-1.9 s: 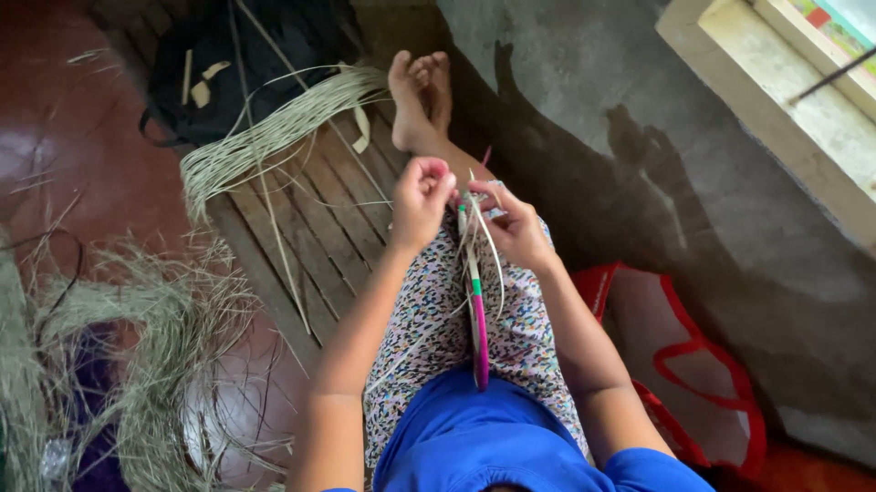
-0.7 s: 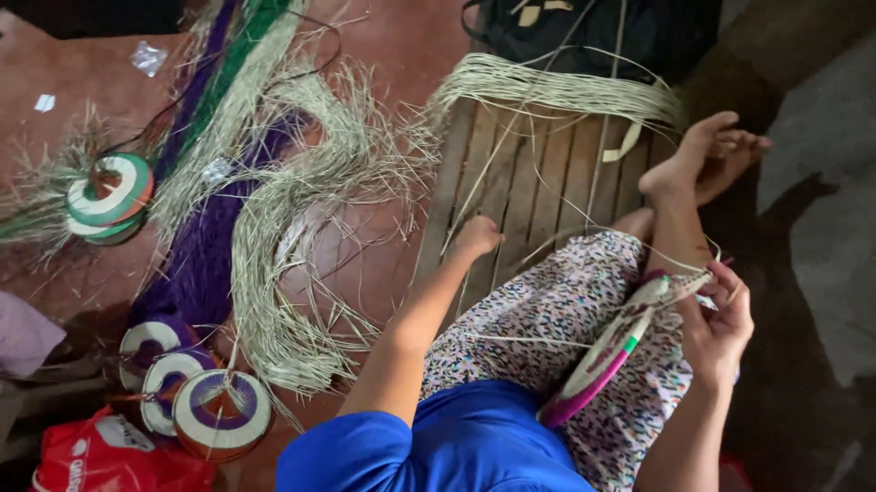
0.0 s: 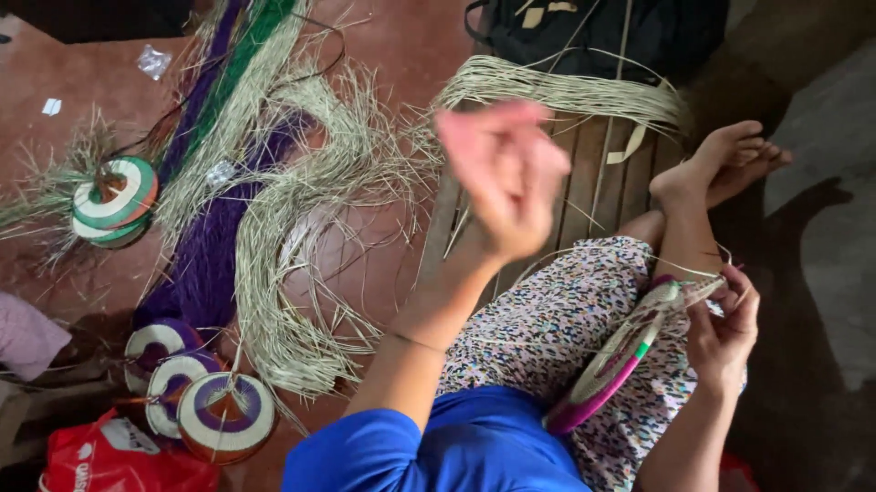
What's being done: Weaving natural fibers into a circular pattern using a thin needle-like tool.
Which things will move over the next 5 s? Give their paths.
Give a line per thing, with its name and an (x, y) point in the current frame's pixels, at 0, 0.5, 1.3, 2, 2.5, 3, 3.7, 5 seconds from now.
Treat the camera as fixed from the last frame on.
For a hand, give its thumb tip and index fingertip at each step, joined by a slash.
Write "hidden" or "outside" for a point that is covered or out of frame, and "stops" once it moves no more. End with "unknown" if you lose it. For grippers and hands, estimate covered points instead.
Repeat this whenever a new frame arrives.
knife with pale wooden handle: hidden hidden hidden outside outside (751, 454) (719, 378) (677, 353)
thin wooden needle: (727, 260) (626, 241) (519, 220) hidden hidden (515, 226) (603, 225) (603, 225)
left hand: (539, 144)/(451, 122) (674, 352)/(690, 333) (512, 210)/(507, 214) (495, 232)/(499, 236) (496, 227)/(498, 225) (501, 227)/(511, 227) (544, 157)/(533, 124) (496, 247)/(494, 214)
right hand: (693, 299)/(727, 271) (676, 347)/(655, 348) (645, 402)/(641, 407) outside outside (790, 432)/(785, 435) (722, 317)/(716, 307) (592, 253)/(576, 248)

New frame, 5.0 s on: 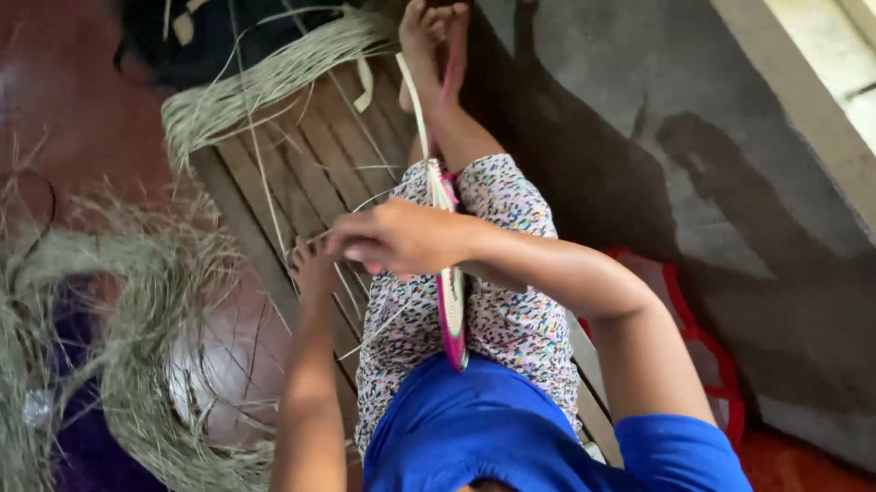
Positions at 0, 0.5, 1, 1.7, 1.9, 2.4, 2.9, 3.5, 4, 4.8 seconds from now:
round woven fan with pink and green rim: (449, 284) (449, 284) (448, 269) (445, 273) (445, 272) (449, 268) (452, 269) (452, 267) (453, 267) (480, 267)
knife with pale wooden handle: (479, 272) (541, 224) (522, 252) (524, 252) (522, 247) (529, 224) (538, 225) (543, 225) (541, 214) (655, 278)
short pale fiber strand: hidden hidden hidden (401, 159) (405, 159) (423, 171) (427, 187) (433, 193) (340, 208) hidden
left hand: (340, 260)/(315, 235) (138, 227)/(33, 247) (425, 194)/(418, 189) (395, 112)/(391, 121) (409, 108)/(397, 127) (413, 153)/(418, 155) (427, 190)/(423, 186) (431, 213)/(426, 214) (332, 205)/(330, 208) (432, 212)/(423, 209)
right hand: (349, 252)/(336, 257) (495, 168)/(485, 168) (476, 189)/(461, 172) (470, 191)/(455, 175) (455, 189)/(436, 167) (449, 181)/(437, 170) (455, 182)/(440, 171) (454, 181)/(441, 167) (470, 172)/(451, 152) (629, 248)/(638, 243)

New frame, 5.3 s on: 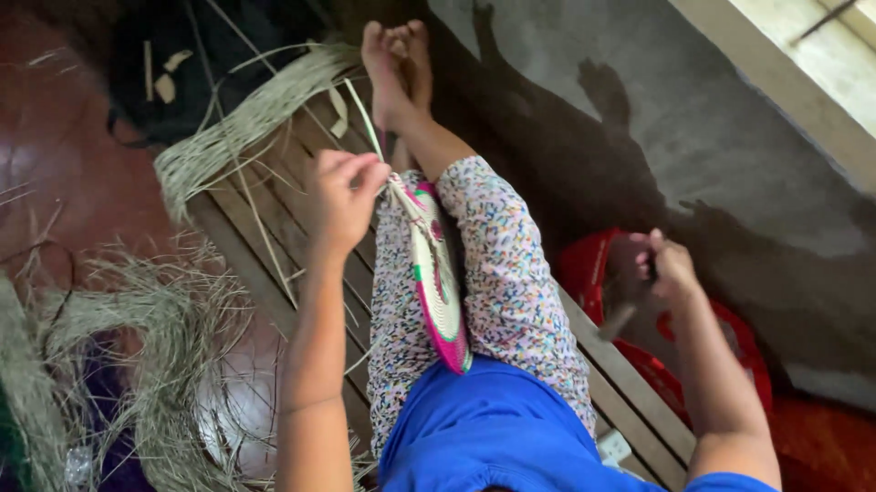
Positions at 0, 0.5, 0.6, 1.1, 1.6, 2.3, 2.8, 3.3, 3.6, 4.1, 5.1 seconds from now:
knife with pale wooden handle: (627, 290) (578, 269) (582, 258) (535, 220) (521, 220) (518, 210) (509, 179) (488, 152) (490, 143) (485, 166) (730, 375)
left hand: (385, 166)/(372, 161) (395, 183)/(391, 177) (396, 183)/(392, 178) (388, 176)/(392, 175) (439, 184)/(431, 177) (412, 237)/(420, 233) (415, 175)/(403, 176) (343, 134)/(329, 112) (400, 163)/(403, 153) (396, 149)/(402, 150) (198, 207)/(206, 206)
right hand: (652, 229)/(637, 240) (582, 215)/(581, 216) (572, 210)/(570, 209) (503, 192)/(496, 196) (498, 194)/(499, 209) (499, 176)/(487, 188) (442, 177)/(455, 169) (392, 163)/(422, 164) (388, 141)/(406, 137) (378, 170)/(365, 136) (671, 311)/(707, 321)

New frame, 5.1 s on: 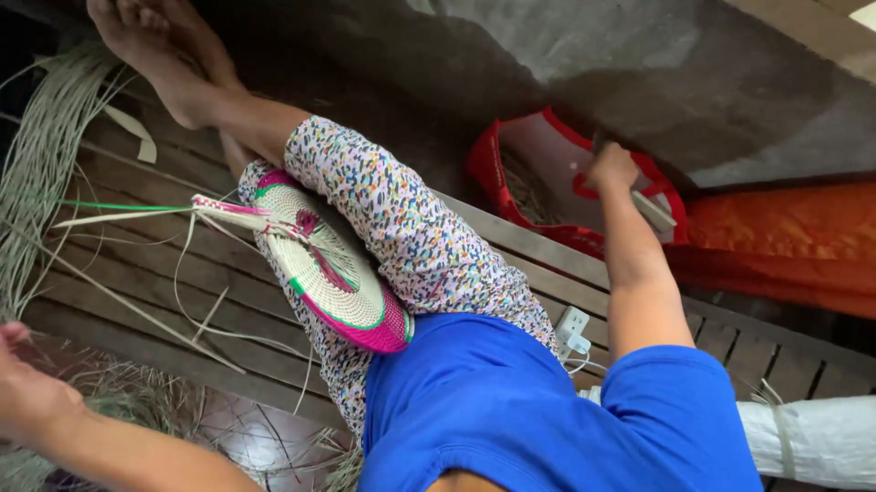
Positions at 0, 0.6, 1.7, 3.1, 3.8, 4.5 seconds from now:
thin wooden needle: (209, 314) (209, 314) (37, 423) (242, 185) (234, 147) (242, 173)
left hand: outside/(9, 330) (62, 333)/(51, 331) (70, 409)/(74, 404) (193, 198)/(170, 189) (156, 124)/(157, 128) (204, 162)/(202, 152)
right hand: (570, 167)/(603, 159) (565, 161)/(563, 155) (374, 198)/(365, 198) (243, 191)/(264, 199) (246, 151)/(258, 174) (244, 178)/(264, 202)

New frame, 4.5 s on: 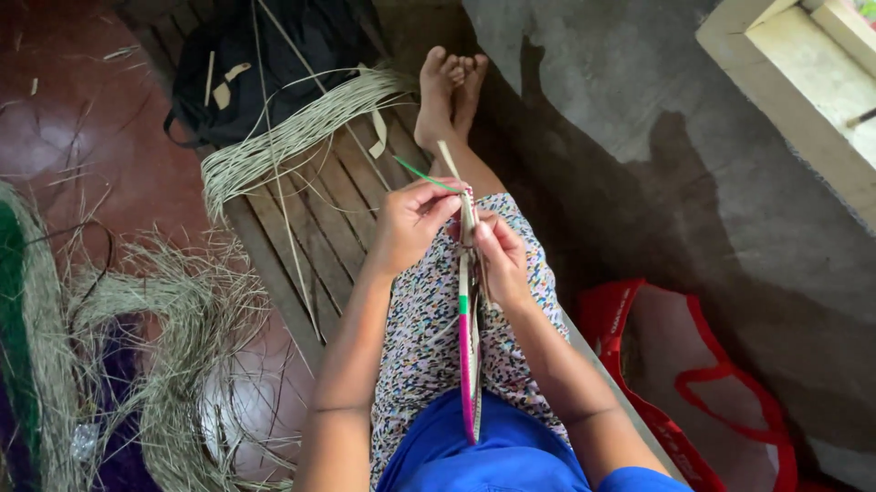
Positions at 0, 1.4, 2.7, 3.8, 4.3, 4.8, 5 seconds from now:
round woven fan with pink and green rim: (468, 325) (497, 313) (497, 307) (488, 300) stops
left hand: (463, 200)/(466, 193) (517, 162)/(515, 159) (504, 159)/(506, 159) (495, 172)/(496, 167) stops
right hand: (476, 223)/(473, 245) (519, 200)/(517, 222) (505, 195)/(510, 217) (499, 189)/(502, 203) stops

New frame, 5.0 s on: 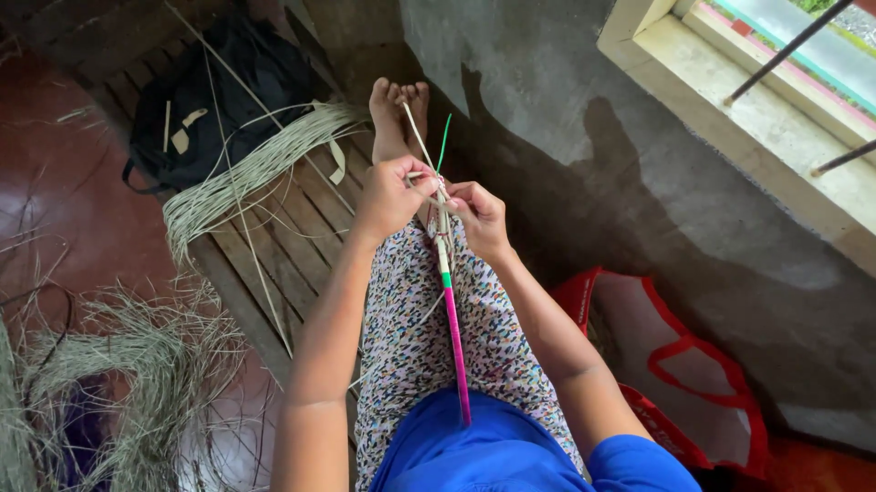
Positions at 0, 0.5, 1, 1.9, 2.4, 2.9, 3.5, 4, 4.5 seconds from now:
thin wooden needle: hidden hidden hidden hidden hidden hidden hidden (476, 189) (451, 191)
left hand: (437, 182)/(436, 179) (433, 185)/(436, 177) (430, 167)/(425, 171) (427, 229)/(427, 228) (424, 182)/(420, 184) (423, 178)/(419, 180) (427, 185)/(421, 184) (435, 180)/(429, 180) (435, 184)/(430, 183)
right hand: (446, 197)/(451, 205) (440, 197)/(447, 210) (442, 201)/(450, 215) (432, 205)/(442, 218) (434, 205)/(444, 220) (436, 207)/(445, 223) (436, 218)/(443, 234) (458, 202)/(464, 197) (434, 197)/(444, 198)

